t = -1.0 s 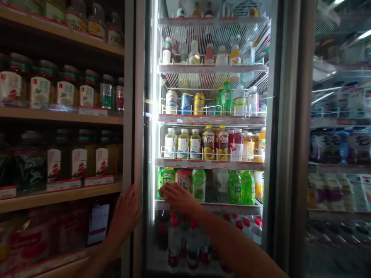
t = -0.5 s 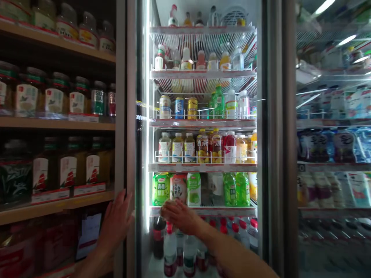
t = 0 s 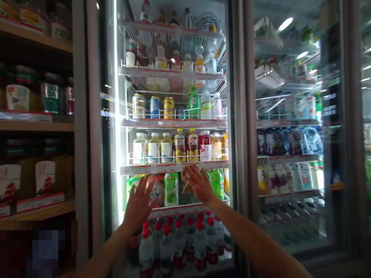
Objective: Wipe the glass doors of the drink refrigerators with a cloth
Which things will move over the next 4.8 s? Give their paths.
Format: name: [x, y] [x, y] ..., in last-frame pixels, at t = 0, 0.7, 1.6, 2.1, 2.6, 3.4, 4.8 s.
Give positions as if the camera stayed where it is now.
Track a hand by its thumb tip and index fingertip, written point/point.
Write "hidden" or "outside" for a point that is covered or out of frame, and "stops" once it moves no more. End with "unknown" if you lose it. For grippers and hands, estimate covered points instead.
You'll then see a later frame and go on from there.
beige patterned cleaning cloth: [189, 177] [222, 185] [222, 173] [205, 182] [203, 184] [182, 179] [189, 176]
left hand: [155, 195]/[154, 180] [169, 192]/[165, 177] [169, 193]/[165, 177] [169, 192]/[165, 177] [169, 193]/[165, 178] [164, 181]/[155, 167] [163, 181]/[156, 167]
right hand: [187, 188]/[181, 179] [218, 185]/[215, 173] [218, 178]/[217, 167] [205, 184]/[200, 175] [204, 185]/[199, 176] [184, 183]/[180, 174] [191, 180]/[187, 169]

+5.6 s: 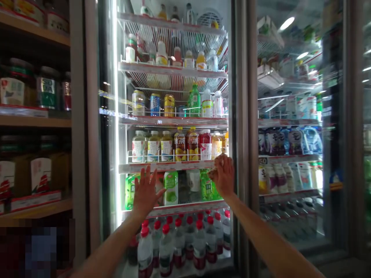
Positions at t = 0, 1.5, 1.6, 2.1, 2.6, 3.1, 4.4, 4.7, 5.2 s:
beige patterned cleaning cloth: [219, 168] [190, 177] [175, 191] [173, 195] [158, 170] [131, 159] [175, 133] [189, 145] [219, 137]
right hand: [211, 172]/[212, 161] [188, 186]/[185, 175] [177, 195]/[171, 187] [173, 199]/[163, 193] [158, 181]/[150, 173] [128, 178]/[121, 168] [173, 143]/[168, 133] [189, 153]/[182, 145] [215, 143]/[214, 133]

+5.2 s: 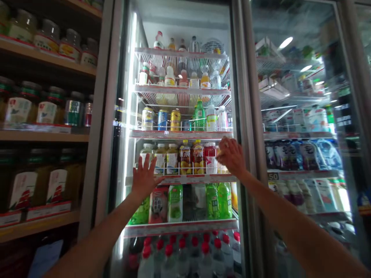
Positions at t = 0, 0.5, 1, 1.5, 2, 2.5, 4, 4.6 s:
beige patterned cleaning cloth: [225, 151] [223, 154] [221, 158] [218, 190] [205, 209] [193, 225] [137, 191] [133, 211]
left hand: [164, 175]/[156, 157] [166, 178]/[158, 159] [166, 181]/[158, 165] [171, 212]/[165, 191] [170, 222]/[166, 203] [162, 234]/[164, 214] [104, 235]/[103, 214] [108, 226]/[107, 207]

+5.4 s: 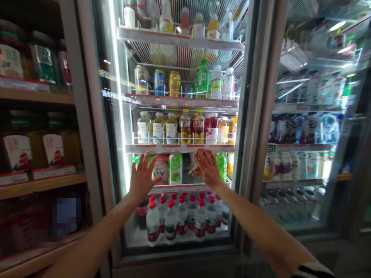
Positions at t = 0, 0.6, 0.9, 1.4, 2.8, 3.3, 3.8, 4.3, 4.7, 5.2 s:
beige patterned cleaning cloth: [199, 162] [227, 162] [231, 176] [215, 168] [203, 135] [182, 140] [196, 143] [197, 136] [151, 127] [155, 125]
left hand: [160, 173]/[155, 157] [179, 167]/[175, 150] [181, 166]/[178, 149] unknown
right hand: [197, 167]/[194, 155] [224, 164]/[223, 153] [229, 171]/[229, 159] [212, 167]/[209, 156] [196, 145]/[195, 133] [181, 144]/[177, 132] [196, 154]/[194, 136] [209, 143]/[215, 125] [224, 136]/[231, 122] [223, 136]/[229, 124]

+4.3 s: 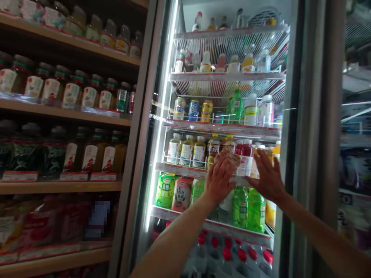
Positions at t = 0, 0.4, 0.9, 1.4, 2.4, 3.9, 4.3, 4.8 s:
beige patterned cleaning cloth: [228, 164] [182, 149] [186, 148] [174, 141] [172, 154] [198, 202] [170, 205] [166, 199]
left hand: [237, 181]/[235, 165] [193, 151]/[191, 143] [200, 151]/[202, 139] [189, 143]/[187, 129] [187, 158]/[185, 146] [199, 206]/[206, 199] [177, 209]/[180, 197] [175, 203]/[171, 191]
right hand: [243, 174]/[252, 154] [263, 168]/[272, 152] [261, 168]/[269, 154] [262, 168]/[269, 153] [260, 169]/[270, 156] [250, 189]/[256, 174] [249, 193]/[255, 177] [249, 194]/[255, 178]

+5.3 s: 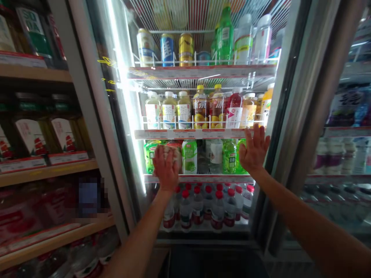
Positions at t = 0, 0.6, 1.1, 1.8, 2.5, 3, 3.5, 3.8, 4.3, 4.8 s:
beige patterned cleaning cloth: [168, 158] [188, 142] [191, 141] [197, 146] [162, 151] [168, 148] [155, 137] [193, 140] [191, 137] [193, 155]
left hand: [173, 162]/[170, 150] [191, 147]/[192, 136] [195, 145]/[198, 134] [197, 153]/[198, 142] [173, 155]/[170, 145] [176, 152]/[174, 141] [170, 140]/[164, 128] [193, 144]/[193, 134] [192, 143]/[191, 132] [192, 160]/[195, 150]

